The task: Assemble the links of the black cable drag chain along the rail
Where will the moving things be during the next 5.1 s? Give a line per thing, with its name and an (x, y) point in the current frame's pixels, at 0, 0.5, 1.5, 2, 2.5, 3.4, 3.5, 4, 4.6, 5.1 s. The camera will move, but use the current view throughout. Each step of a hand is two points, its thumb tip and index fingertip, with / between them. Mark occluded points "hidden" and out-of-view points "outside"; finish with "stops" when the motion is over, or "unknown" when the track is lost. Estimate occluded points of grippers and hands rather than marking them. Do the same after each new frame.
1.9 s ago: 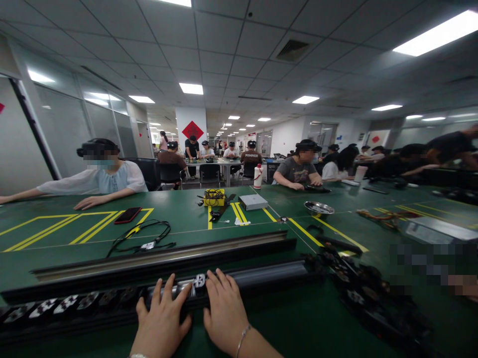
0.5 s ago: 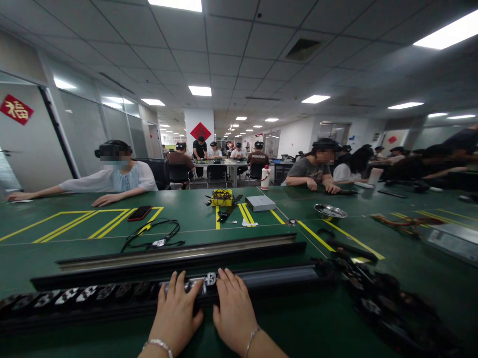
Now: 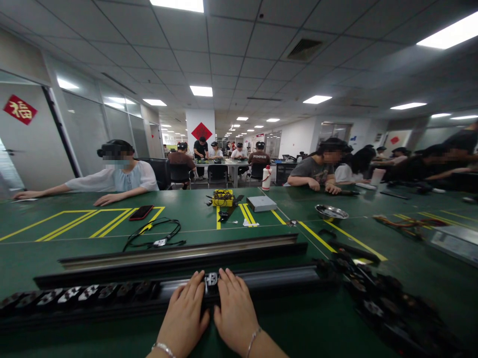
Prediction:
right hand: (212, 306)/(214, 280) (213, 305)/(215, 279) (215, 303)/(215, 279) (216, 303)/(216, 280) (216, 303)/(216, 279) (214, 297)/(216, 281) stops

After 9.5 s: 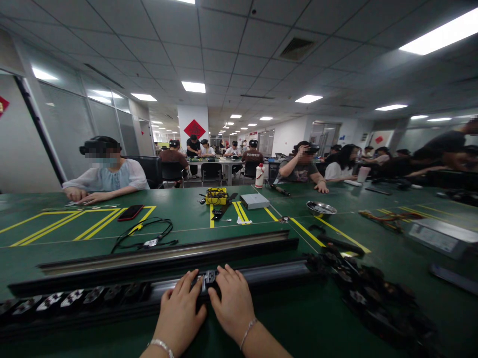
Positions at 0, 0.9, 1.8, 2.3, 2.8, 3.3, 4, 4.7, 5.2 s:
right hand: (213, 289)/(212, 280) (213, 289)/(212, 280) (214, 288)/(212, 277) (216, 287)/(212, 278) (216, 287)/(212, 279) (217, 287)/(214, 276) (217, 288)/(215, 276) (216, 284)/(215, 270) (217, 283)/(216, 271)

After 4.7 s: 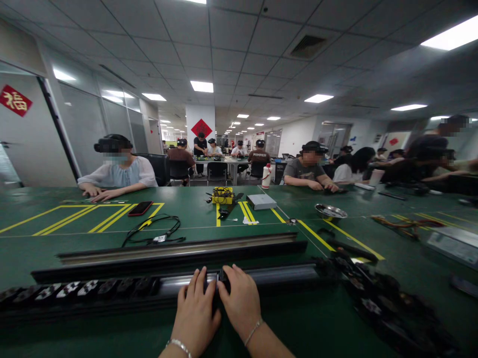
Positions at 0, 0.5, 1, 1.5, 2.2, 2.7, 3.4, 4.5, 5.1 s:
black and silver chain link: (223, 277) (223, 278) (223, 277) (224, 276) (224, 276) (224, 276) (227, 275) (230, 275) (232, 274)
left hand: (211, 308)/(215, 283) (209, 309)/(215, 278) (210, 302)/(216, 277) (210, 303)/(216, 277) (209, 300)/(215, 278) (211, 299)/(216, 278) (208, 302)/(217, 274) (206, 303)/(216, 272) unknown
right hand: (223, 283)/(222, 269) (224, 282)/(223, 269) (223, 279)/(224, 266) (222, 276)/(224, 264) (222, 275)/(222, 268) (224, 275)/(224, 265) (227, 276)/(226, 272) (229, 276)/(228, 273) (232, 276)/(230, 274)

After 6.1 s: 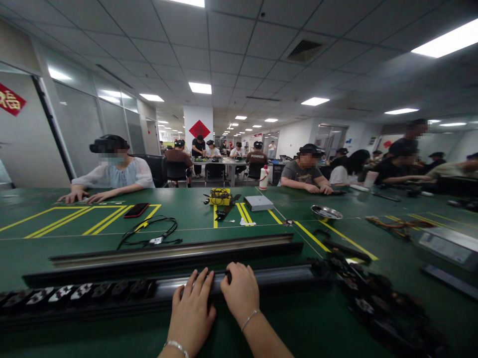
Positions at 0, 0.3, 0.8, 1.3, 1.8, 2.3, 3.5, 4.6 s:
left hand: (202, 305)/(213, 274) (202, 305)/(213, 274) (202, 305)/(213, 274) (202, 305)/(213, 274) (202, 305)/(213, 274) (202, 304)/(213, 274) (214, 301)/(224, 274) (224, 297)/(229, 273)
right hand: (229, 277)/(226, 276) (231, 278)/(226, 275) (231, 278)/(226, 275) (232, 277)/(226, 275) (233, 277)/(226, 276) (233, 277)/(226, 275) (234, 276)/(234, 264) (233, 276)/(237, 269)

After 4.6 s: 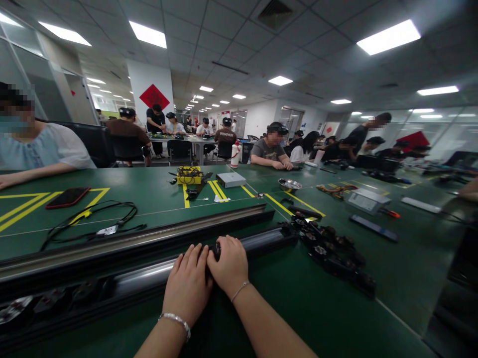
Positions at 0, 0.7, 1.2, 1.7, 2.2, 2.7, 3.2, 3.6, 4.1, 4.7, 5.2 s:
black and silver chain link: (218, 250) (216, 252) (220, 249) (220, 249) (221, 249) (221, 249) (222, 248) (223, 249) (225, 247) stops
right hand: (213, 251)/(216, 244) (215, 251)/(213, 247) (219, 251)/(217, 246) (220, 251)/(216, 244) (221, 250)/(218, 243) (222, 251)/(218, 243) (223, 251)/(219, 243) (223, 250)/(220, 243) (226, 249)/(222, 243) (226, 249)/(221, 244) (228, 249)/(225, 237)

